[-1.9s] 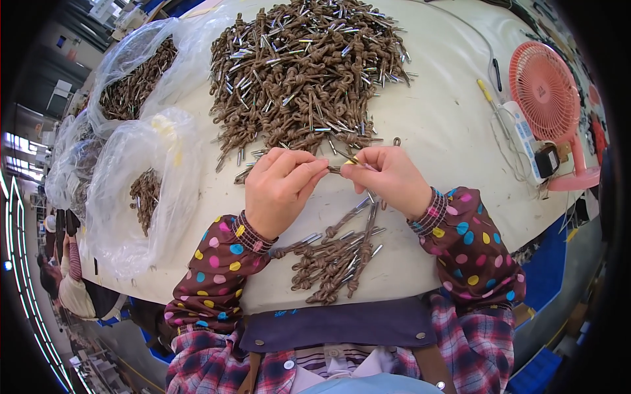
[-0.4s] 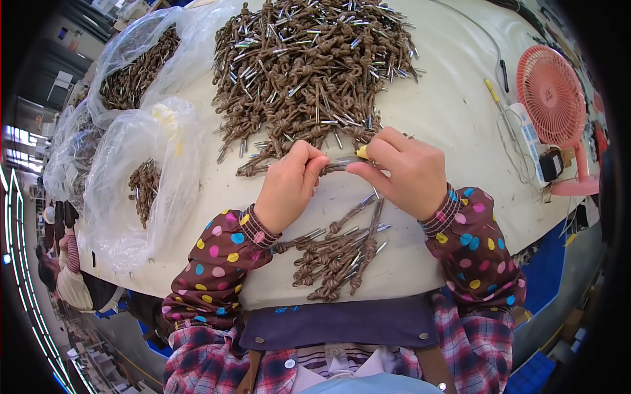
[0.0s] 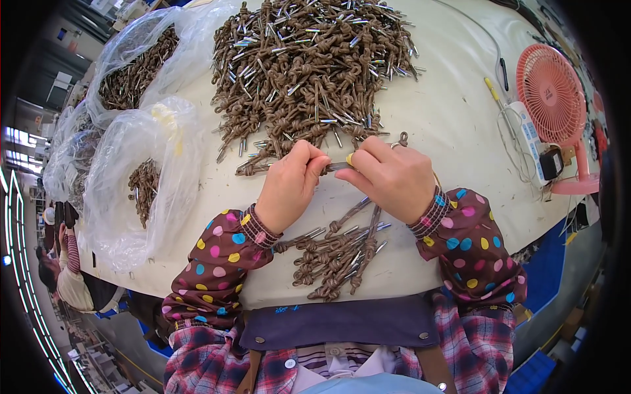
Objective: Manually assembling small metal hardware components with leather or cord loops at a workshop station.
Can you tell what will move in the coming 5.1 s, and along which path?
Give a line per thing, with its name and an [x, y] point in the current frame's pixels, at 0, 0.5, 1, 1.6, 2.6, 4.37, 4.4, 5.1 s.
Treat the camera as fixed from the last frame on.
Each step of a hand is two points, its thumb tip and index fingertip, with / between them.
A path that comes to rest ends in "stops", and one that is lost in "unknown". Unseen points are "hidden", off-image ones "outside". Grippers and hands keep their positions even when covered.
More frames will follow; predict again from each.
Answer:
small metal thread snips: [342, 165] [341, 167] [359, 152] [357, 155] [355, 165] [342, 167] stops
left hand: [324, 159]/[316, 160] [325, 161]/[317, 161] [331, 170]/[323, 152] [333, 169]/[333, 157] [322, 164]/[319, 162] [323, 169]/[318, 161] stops
right hand: [344, 175]/[366, 169] [346, 177]/[365, 171] [350, 164]/[356, 157] [345, 164]/[357, 155] [351, 170]/[355, 156] [348, 177]/[366, 168] stops

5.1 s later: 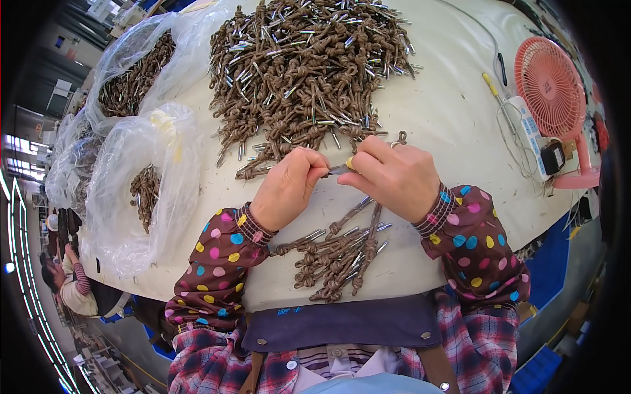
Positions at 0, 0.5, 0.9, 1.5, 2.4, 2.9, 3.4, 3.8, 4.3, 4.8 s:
small metal thread snips: [341, 169] [355, 156] [362, 167] [399, 139] [358, 145] [347, 173] [360, 151] [356, 154] [343, 156] [332, 166]
knotted brown cord with metal tips: [328, 173] [335, 171] [339, 171] [363, 178] hidden hidden hidden hidden hidden hidden
knotted brown cord with metal tips: hidden hidden hidden hidden [306, 147] [317, 177] [330, 155] [329, 158] [325, 165] [321, 171]
left hand: [323, 171]/[318, 165] [320, 169]/[316, 165] [290, 142]/[288, 138] [354, 176]/[358, 168] [298, 147]/[304, 142] [313, 153]/[328, 151] [313, 164]/[315, 147] [311, 162]/[314, 149] [309, 158]/[304, 156] [314, 163]/[308, 160]
right hand: [348, 180]/[365, 169] [351, 170]/[367, 150] [357, 180]/[365, 160] [404, 145]/[413, 132] [348, 155]/[345, 137] [351, 168]/[343, 157] [349, 156]/[352, 144] [342, 159]/[350, 150] [338, 169]/[356, 151] [335, 174]/[356, 168]

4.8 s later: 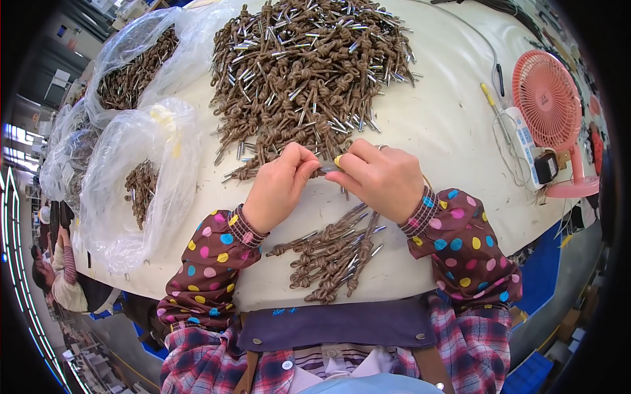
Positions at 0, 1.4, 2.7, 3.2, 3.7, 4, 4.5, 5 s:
small metal thread snips: [331, 168] [346, 170] [332, 171] [345, 173] [364, 174] [362, 141] [368, 137] [352, 163]
knotted brown cord with metal tips: [320, 172] [327, 170] [322, 173] [320, 171] [336, 198] stops
knotted brown cord with metal tips: hidden hidden hidden hidden hidden hidden [318, 139] [328, 165]
left hand: [313, 164]/[307, 161] [311, 168]/[316, 162] [314, 163]/[311, 162] [300, 149]/[296, 147] [338, 175]/[343, 153] [331, 164]/[332, 139] [321, 148]/[320, 138] [317, 168]/[318, 155]
right hand: [334, 177]/[354, 171] [348, 170]/[344, 157] [334, 181]/[353, 168] [342, 183]/[349, 166] [358, 186]/[366, 169] [362, 149]/[373, 142] [363, 144]/[368, 137] [343, 168]/[344, 161]

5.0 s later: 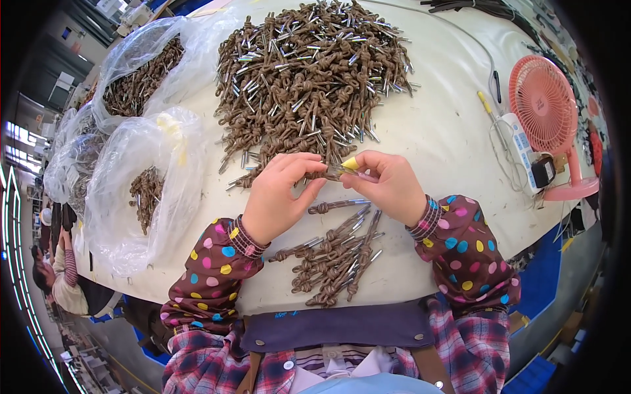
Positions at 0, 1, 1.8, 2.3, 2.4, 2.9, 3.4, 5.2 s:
small metal thread snips: [353, 172] [336, 179] [354, 159] [349, 179] [349, 180] [353, 177] [355, 173] [358, 170]
left hand: [320, 177]/[321, 165] [317, 172]/[316, 176] [318, 171]/[318, 169] [323, 184]/[325, 155] [324, 186]/[326, 156] [316, 179]/[322, 171] [320, 177]/[318, 171] [281, 151]/[279, 146]
right hand: [344, 178]/[346, 171] [336, 187]/[357, 178] [346, 168]/[356, 163] [354, 180]/[351, 165] [355, 181]/[351, 165] [348, 180]/[350, 166] [344, 176]/[349, 164] [348, 178]/[355, 166]

